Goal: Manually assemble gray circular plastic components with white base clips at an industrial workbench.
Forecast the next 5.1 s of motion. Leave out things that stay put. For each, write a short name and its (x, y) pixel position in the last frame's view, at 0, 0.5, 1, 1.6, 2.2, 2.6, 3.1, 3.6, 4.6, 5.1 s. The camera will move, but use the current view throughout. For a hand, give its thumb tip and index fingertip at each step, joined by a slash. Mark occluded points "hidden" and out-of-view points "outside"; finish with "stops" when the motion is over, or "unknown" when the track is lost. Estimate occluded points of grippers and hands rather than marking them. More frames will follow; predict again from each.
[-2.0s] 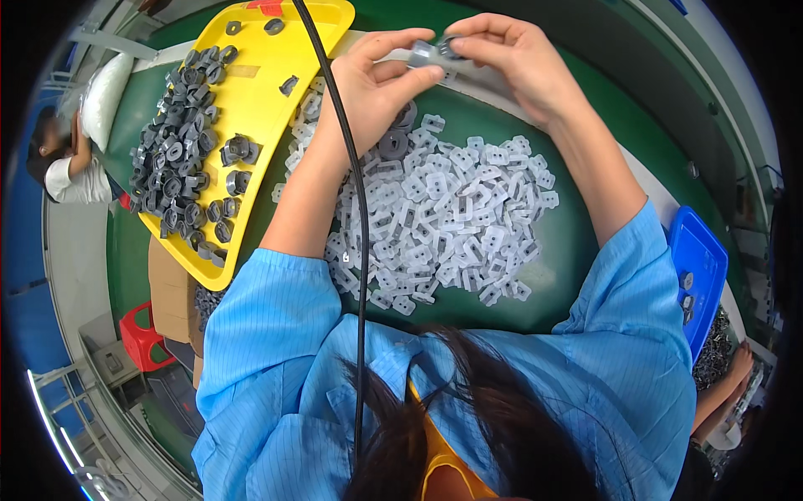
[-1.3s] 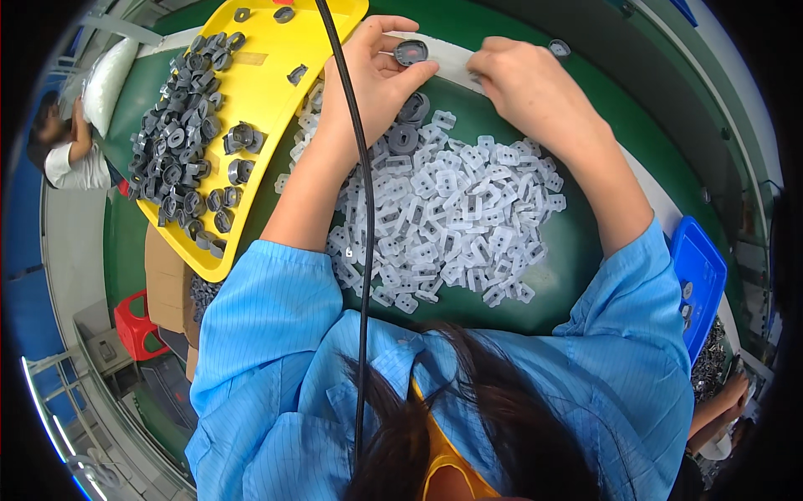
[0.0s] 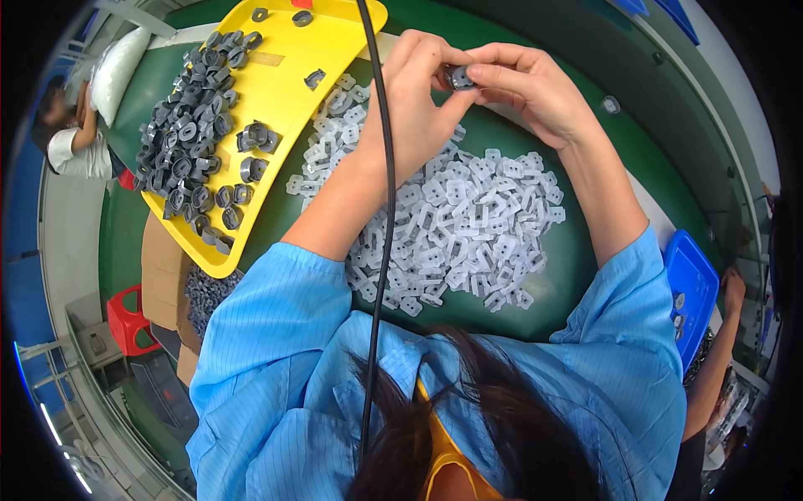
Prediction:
gray round component: (458, 78) (465, 87) (465, 81) (697, 227) stops
gray round component: hidden hidden hidden (426, 85) (446, 71) (462, 85) (469, 70) (641, 146) stops
gray round component: hidden hidden hidden hidden hidden hidden hidden (439, 99) (428, 59) (424, 70)
gray round component: (411, 148) (411, 148) (411, 148) (411, 148) (411, 148) (411, 148) (411, 148) (411, 148) (400, 76) (405, 87)
white base clip: hidden hidden hidden (451, 125) (452, 74) (461, 86) hidden hidden hidden hidden
white base clip: hidden hidden hidden hidden hidden hidden hidden hidden (463, 106) (447, 98)
left hand: (472, 91)/(464, 64) (468, 102)/(471, 72) (466, 99)/(470, 55) (425, 100)/(412, 71) (455, 87)/(440, 62) (458, 94)/(457, 69) (447, 102)/(433, 71) (432, 82)/(421, 68) (432, 77)/(420, 46) (432, 86)/(414, 57)
right hand: (469, 70)/(457, 66) (472, 88)/(473, 86) (472, 84)/(466, 74) (461, 135)/(447, 120) (458, 77)/(466, 73) (463, 76)/(461, 71) (473, 77)/(475, 68) (492, 156)/(480, 132) (477, 112)/(467, 100) (454, 97)/(461, 93)

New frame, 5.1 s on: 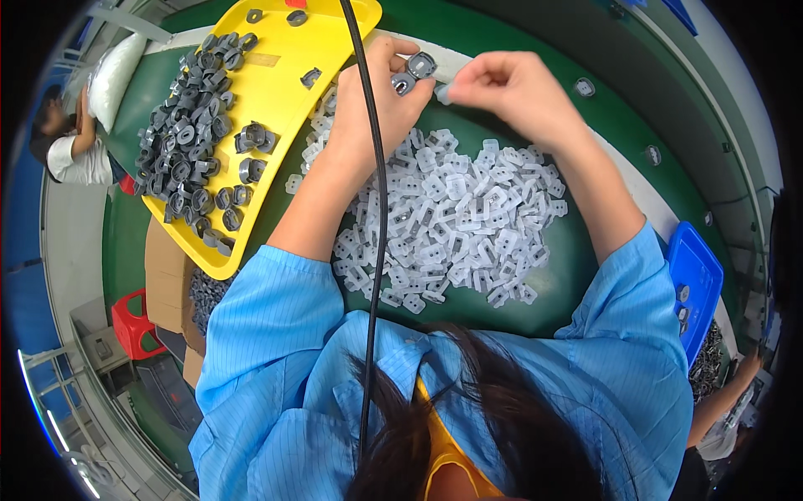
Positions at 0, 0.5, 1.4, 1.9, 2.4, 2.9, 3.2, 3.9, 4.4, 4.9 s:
gray round component: (420, 65) (451, 66) (467, 90) (462, 80) (670, 162) stops
gray round component: (401, 83) (426, 87) (436, 99) (425, 80) (398, 65) (407, 79) (433, 76) (455, 92) (469, 83) (619, 110)
white base clip: (444, 93) (448, 70) (464, 91) (451, 81) hidden hidden hidden hidden hidden hidden
white base clip: hidden hidden hidden hidden (443, 94) (432, 100) (437, 78) (455, 93) (465, 84) hidden
left hand: (429, 81)/(410, 53) (452, 84)/(441, 52) (463, 107)/(466, 67) (433, 95)/(429, 67) (410, 76)/(402, 47) (419, 93)/(402, 60) (447, 90)/(431, 61) (460, 109)/(464, 76) (460, 102)/(461, 62) (268, 152)/(259, 110)
right hand: (452, 92)/(459, 88) (453, 65)/(459, 55) (469, 88)/(466, 85) (466, 79)/(461, 67) (451, 94)/(464, 78) (443, 100)/(450, 92) (442, 79)/(449, 78) (463, 91)/(456, 88) (476, 72)/(466, 64) (562, 138)/(564, 129)

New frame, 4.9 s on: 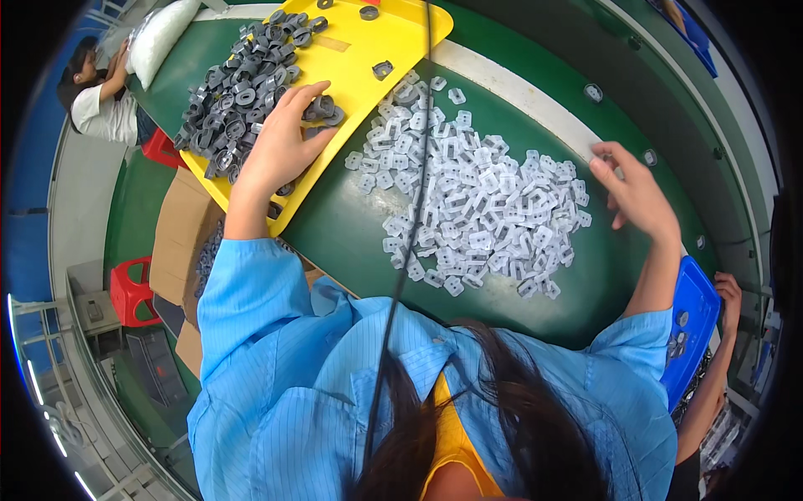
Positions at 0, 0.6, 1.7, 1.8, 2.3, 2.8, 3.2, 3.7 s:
gray round component: (331, 115) (363, 81) (490, 67) (490, 65) (492, 66) (504, 77) (513, 98) (560, 61)
gray round component: hidden (352, 79) (465, 75) (466, 73) (465, 74) (478, 84) (483, 87) (472, 67)
white base clip: hidden hidden (517, 107) (511, 99) (507, 70) (502, 79) (505, 99) hidden
left hand: (329, 127)/(327, 86) (358, 92)/(355, 68) (496, 84)/(488, 54) (494, 84)/(489, 54) (498, 86)/(479, 53) (507, 97)/(503, 66) (500, 109)/(509, 77) (468, 71)/(461, 55)
right hand: (593, 160)/(594, 154) (496, 90)/(490, 87) (526, 111)/(518, 98) (523, 94)/(512, 84) (513, 77)/(513, 73) (506, 78)/(506, 69) (512, 100)/(505, 91) (558, 82)/(566, 76)

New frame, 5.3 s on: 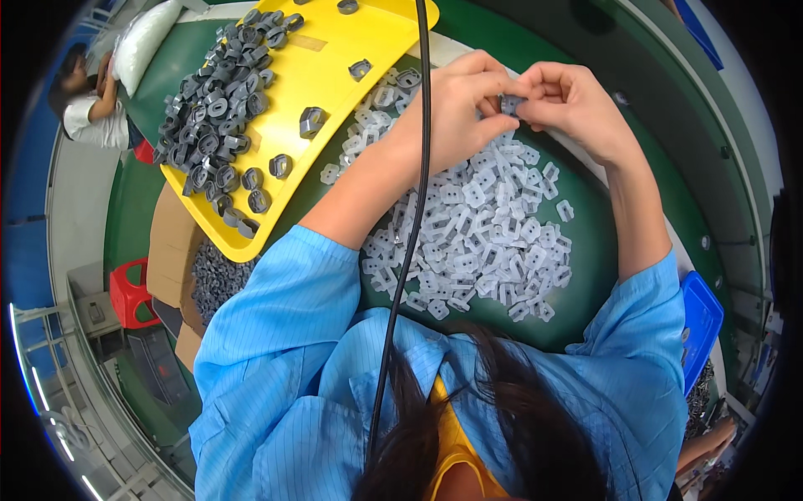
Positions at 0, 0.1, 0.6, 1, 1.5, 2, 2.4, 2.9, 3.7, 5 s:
gray round component: (511, 104) (510, 92) (590, 71) (714, 233) stops
gray round component: (360, 69) (360, 69) (356, 60) (450, 46) (489, 74) (499, 86) (501, 87) (494, 82) (508, 89) hidden
white base clip: (510, 98) (510, 98) (510, 98) (522, 96) (493, 73) (498, 85) (500, 85) (496, 81) (508, 88) hidden
left hand: (509, 123)/(518, 91) (514, 110)/(518, 77) (359, 64)/(350, 57) (450, 50)/(449, 32) (505, 90)/(479, 58) (507, 95)/(494, 62) (511, 97)/(497, 67) (502, 93)/(489, 63) (519, 104)/(514, 69) (482, 57)/(499, 71)
right hand: (517, 102)/(510, 93) (517, 91)/(506, 77) (564, 62)/(563, 50) (529, 101)/(522, 89) (499, 72)/(496, 71) (503, 82)/(494, 70) (508, 79)/(501, 80) (502, 79)/(504, 80) (514, 83)/(503, 80) (535, 69)/(530, 67)

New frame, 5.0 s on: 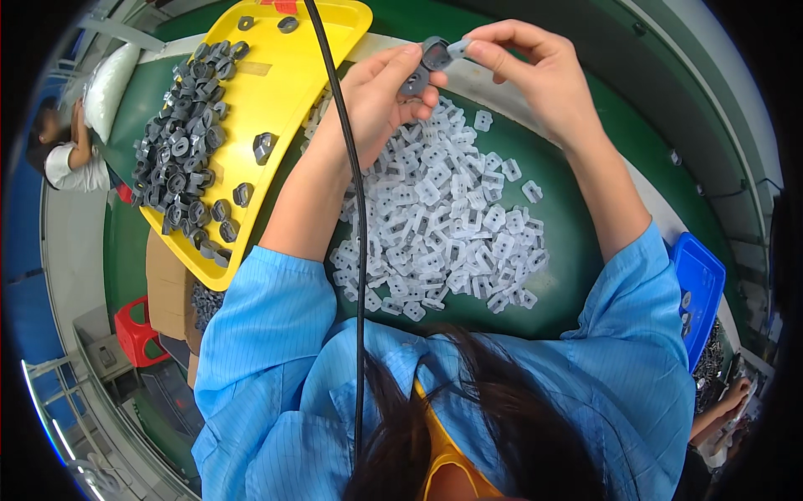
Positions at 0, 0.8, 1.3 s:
gray round component: (434, 54) (460, 67) (453, 67)
gray round component: (413, 83) (434, 81) (430, 74)
white base clip: (459, 49) (464, 62) (455, 65)
left hand: (416, 50)/(439, 60) (438, 48)/(441, 59) (426, 50)/(438, 51)
right hand: (471, 49)/(468, 49) (461, 70)/(462, 62) (459, 70)/(459, 53)

